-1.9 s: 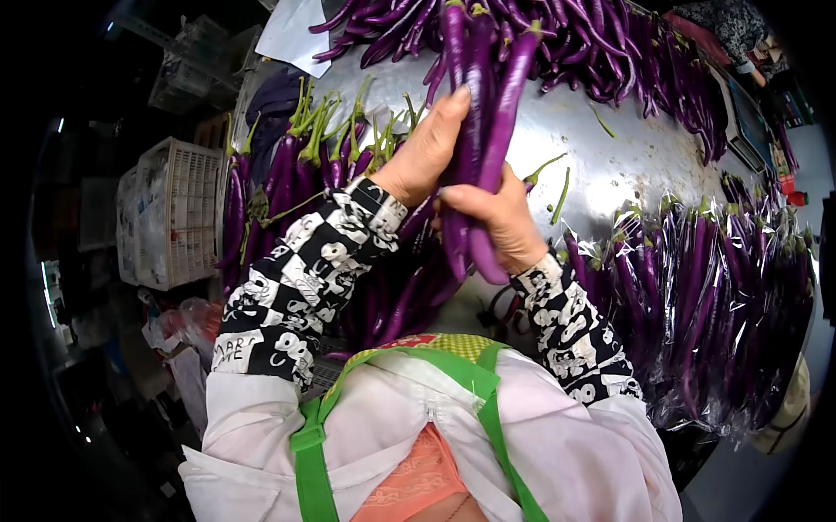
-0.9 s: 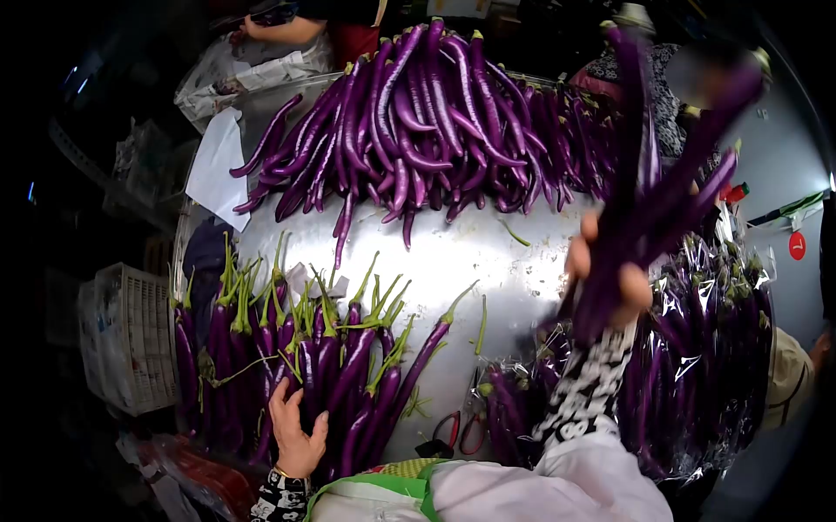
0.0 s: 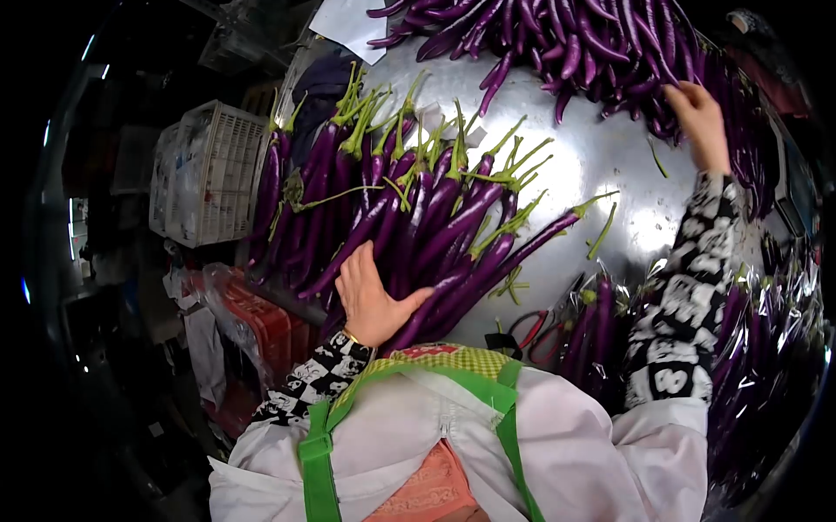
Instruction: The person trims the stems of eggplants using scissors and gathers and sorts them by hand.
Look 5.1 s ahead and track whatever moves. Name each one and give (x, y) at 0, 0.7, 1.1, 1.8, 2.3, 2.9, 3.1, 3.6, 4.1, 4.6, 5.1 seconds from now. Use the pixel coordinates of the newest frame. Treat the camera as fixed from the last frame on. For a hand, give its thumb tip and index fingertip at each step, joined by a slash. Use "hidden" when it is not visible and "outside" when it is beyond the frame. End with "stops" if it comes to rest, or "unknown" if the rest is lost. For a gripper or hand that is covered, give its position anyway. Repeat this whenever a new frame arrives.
bunch of long-stemmed purple eggplants: hidden hidden (367, 238) (355, 256) (359, 252) (341, 235) (316, 232) (326, 249) (336, 256) (347, 242) (360, 241)
left hand: (424, 293)/(368, 243) (344, 235)/(340, 219) (372, 262)/(344, 239) (356, 257)/(363, 244) (374, 269)/(376, 255) (357, 262)/(351, 238) (336, 255)/(331, 235) (333, 264)/(342, 251) (344, 285)/(349, 248) (348, 260)/(358, 228) (333, 275)/(364, 236)
right hand: (668, 86)/(676, 84) (421, 254)/(428, 258) (380, 261)/(408, 244) (371, 269)/(377, 247) (385, 266)/(395, 249) (396, 254)/(399, 240) (391, 249)/(400, 233) (369, 267)/(377, 244) (361, 281)/(365, 261) (357, 282)/(357, 267) (345, 288)/(384, 244)

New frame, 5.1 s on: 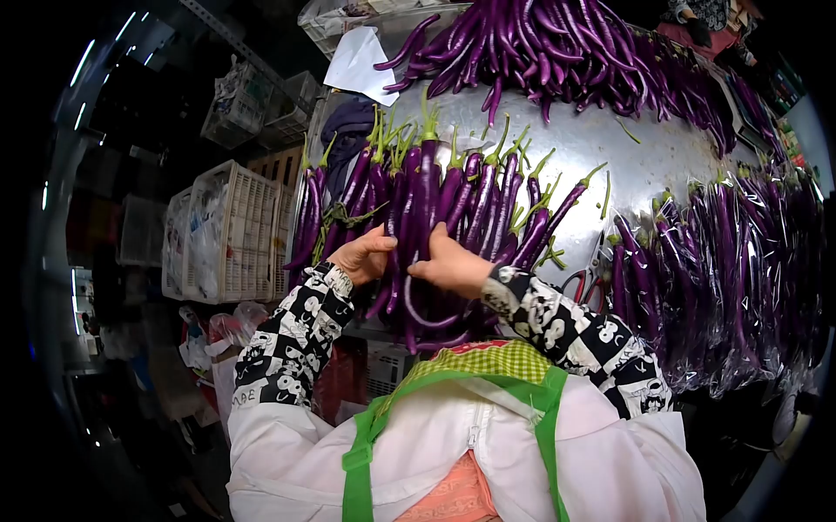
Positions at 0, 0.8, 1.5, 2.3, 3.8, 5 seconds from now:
bunch of long-stemmed purple eggplants: (415, 222) (396, 213) (377, 215) (384, 233) (400, 252) (393, 248)
red-handled scissors: (587, 282) (587, 282) (587, 282) (582, 294) (511, 275) (511, 269)
left hand: (399, 244)/(416, 221) (375, 225)/(398, 221) (347, 213)/(412, 191) (375, 291)/(398, 259) (381, 322)/(398, 280) (378, 292)/(383, 237)
right hand: (406, 266)/(433, 232) (378, 288)/(389, 224) (378, 344)/(369, 317) (575, 295)/(591, 273) (496, 288)/(505, 275) (498, 280)/(492, 263)

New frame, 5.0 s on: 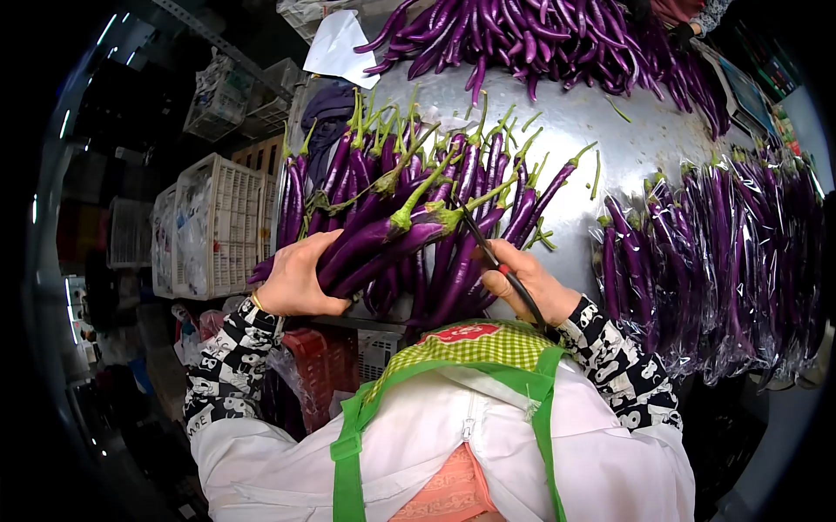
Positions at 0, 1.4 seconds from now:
bunch of long-stemmed purple eggplants: (359, 244) (332, 232)
red-handled scissors: (498, 264) (471, 251)
left hand: (344, 296)/(347, 231) (326, 267)/(332, 206)
right hand: (483, 279)/(475, 257) (441, 251)/(464, 244)

